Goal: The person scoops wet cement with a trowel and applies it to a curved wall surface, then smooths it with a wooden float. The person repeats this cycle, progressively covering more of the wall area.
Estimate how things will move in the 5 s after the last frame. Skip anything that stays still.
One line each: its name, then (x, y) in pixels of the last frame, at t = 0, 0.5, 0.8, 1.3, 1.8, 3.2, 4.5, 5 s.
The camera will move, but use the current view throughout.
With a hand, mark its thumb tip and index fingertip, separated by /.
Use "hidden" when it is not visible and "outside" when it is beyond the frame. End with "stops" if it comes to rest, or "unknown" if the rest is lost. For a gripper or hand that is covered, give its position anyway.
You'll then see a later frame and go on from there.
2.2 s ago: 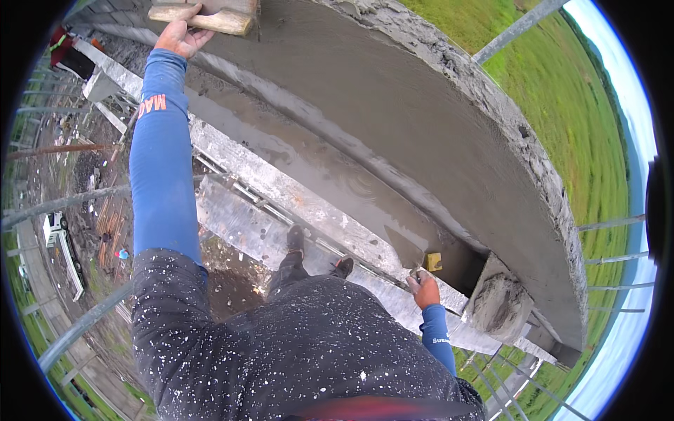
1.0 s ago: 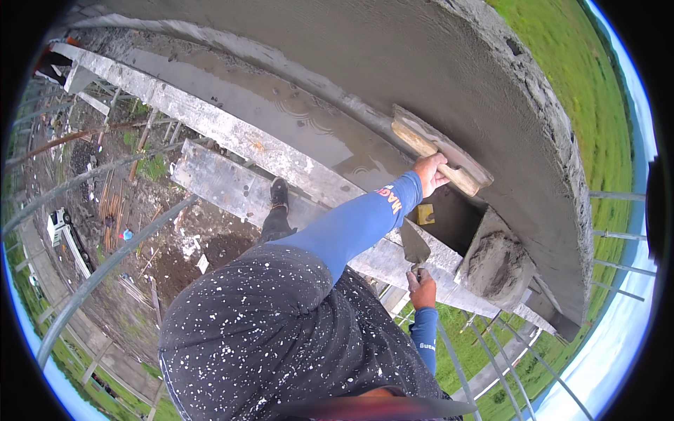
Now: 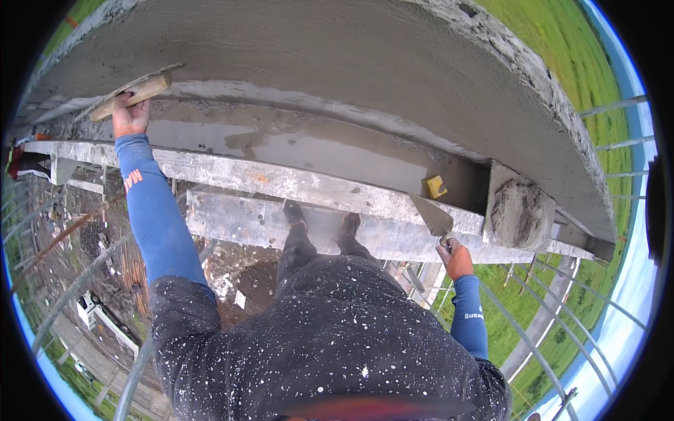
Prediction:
wooden plastering float: (133, 92) (167, 146) (178, 143) (168, 151) (184, 151) (227, 142) hidden hidden
pointed metal trowel: (434, 218) (500, 235) (495, 222) (518, 223) (509, 210) (228, 135) (298, 138) (317, 137)
left hand: (121, 96)/(129, 91) (155, 146)/(162, 134) (170, 141)/(178, 130) (158, 155)/(163, 138) (171, 150)/(180, 138) (231, 135)/(243, 123) unknown
right hand: (437, 247)/(443, 245) (487, 244)/(481, 246) (484, 241)/(486, 242) (508, 239)/(505, 238) (503, 218)/(498, 220) (274, 165)/(285, 151) (301, 169)/(305, 170) (317, 171)/(323, 171)

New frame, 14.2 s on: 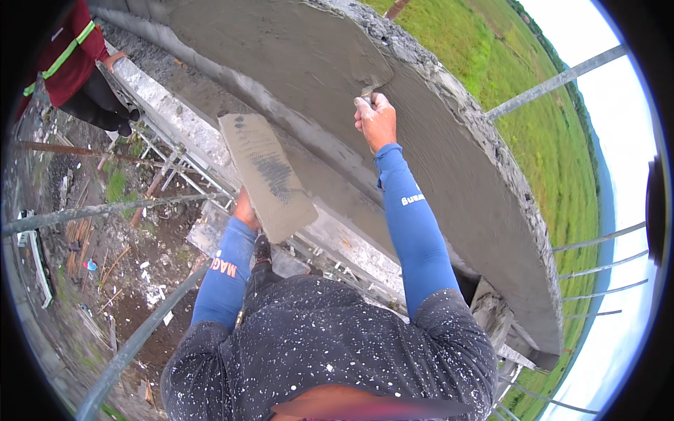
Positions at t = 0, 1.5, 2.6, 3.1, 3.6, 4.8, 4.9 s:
wooden plastering float: (268, 176) (287, 69) (319, 50) (442, 153) (338, 53) (374, 122) (369, 94)
pointed metal trowel: (369, 67) (391, 232) (392, 246) (409, 248) (387, 235) (412, 255) (414, 255)
left hand: (259, 175)/(271, 167) (285, 68)/(281, 66) (317, 54)/(307, 34) (436, 177)/(423, 157) (349, 60)/(326, 58) (378, 121)/(364, 119) (371, 91)/(355, 90)
right hand: (357, 101)/(359, 101) (380, 264)/(380, 266) (382, 277)/(381, 277) (397, 276)/(396, 278) (380, 269)/(380, 272) (405, 286)/(403, 286) (405, 285)/(403, 286)

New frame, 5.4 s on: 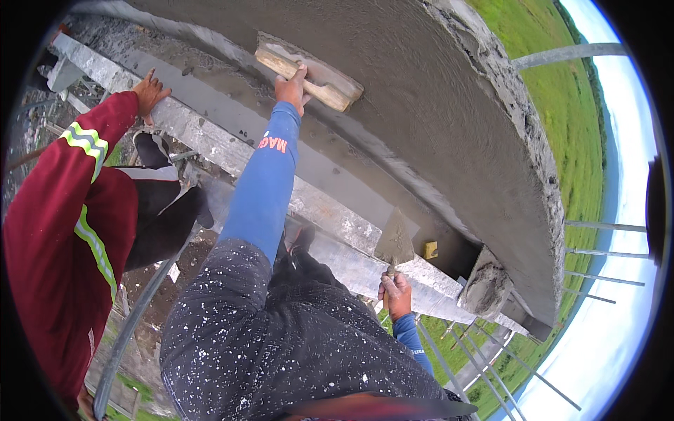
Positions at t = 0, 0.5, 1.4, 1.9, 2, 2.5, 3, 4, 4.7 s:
wooden plastering float: (309, 74) (347, 102) (355, 145) (322, 134) (327, 133) (346, 115) (389, 31) (346, 101) (334, 118)
pointed metal trowel: (395, 240) (402, 235) (439, 244) (436, 221) (439, 219) (437, 225) (431, 206) (420, 158) (383, 145)
left hand: (305, 65)/(296, 70) (346, 97)/(339, 92) (351, 138)/(352, 135) (321, 129)/(326, 125) (325, 129)/(331, 127) (348, 112)/(348, 109) (385, 21)/(377, 16) (336, 99)/(351, 98) (325, 111)/(338, 109)
right hand: (385, 278)/(383, 276) (392, 271)/(391, 269) (428, 273)/(428, 275) (429, 251)/(430, 255) (432, 251)/(432, 255) (428, 257)/(429, 260) (423, 239)/(423, 242) (448, 184)/(459, 170) (430, 195)/(440, 184)

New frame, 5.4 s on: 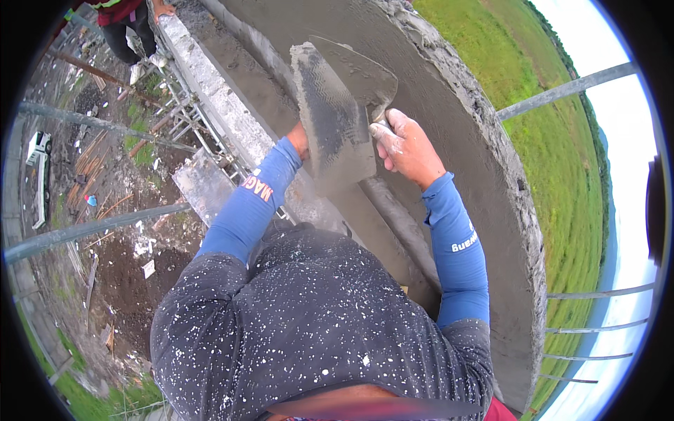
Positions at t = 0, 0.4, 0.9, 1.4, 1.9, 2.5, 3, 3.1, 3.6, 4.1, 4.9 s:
wooden plastering float: (331, 118) (315, 122) (302, 120) (317, 106) (324, 66) (260, 66) (291, 68) (293, 68) (356, 119) (281, 74) (329, 72)
pointed metal trowel: (363, 76) (376, 107) (397, 211) (393, 222) (393, 223) (393, 229) (395, 232) (391, 229) (387, 227) (396, 240) (385, 227)
left hand: (341, 110)/(356, 110) (309, 114)/(321, 116) (300, 113)/(307, 113) (323, 104)/(320, 97) (326, 65)/(324, 63) (262, 61)/(261, 54) (296, 71)/(289, 64) (298, 72)/(291, 63) (363, 135)/(357, 120) (286, 76)/(282, 65) (334, 85)/(327, 70)
right hand: (374, 133)/(385, 139) (387, 163)/(398, 167) (394, 245)/(397, 252) (389, 250)/(394, 259) (388, 250)/(389, 257) (389, 257)/(391, 263) (390, 258)/(395, 267) (387, 257)/(392, 265) (381, 254)/(384, 259) (387, 265)/(388, 271) (380, 257)/(380, 261)

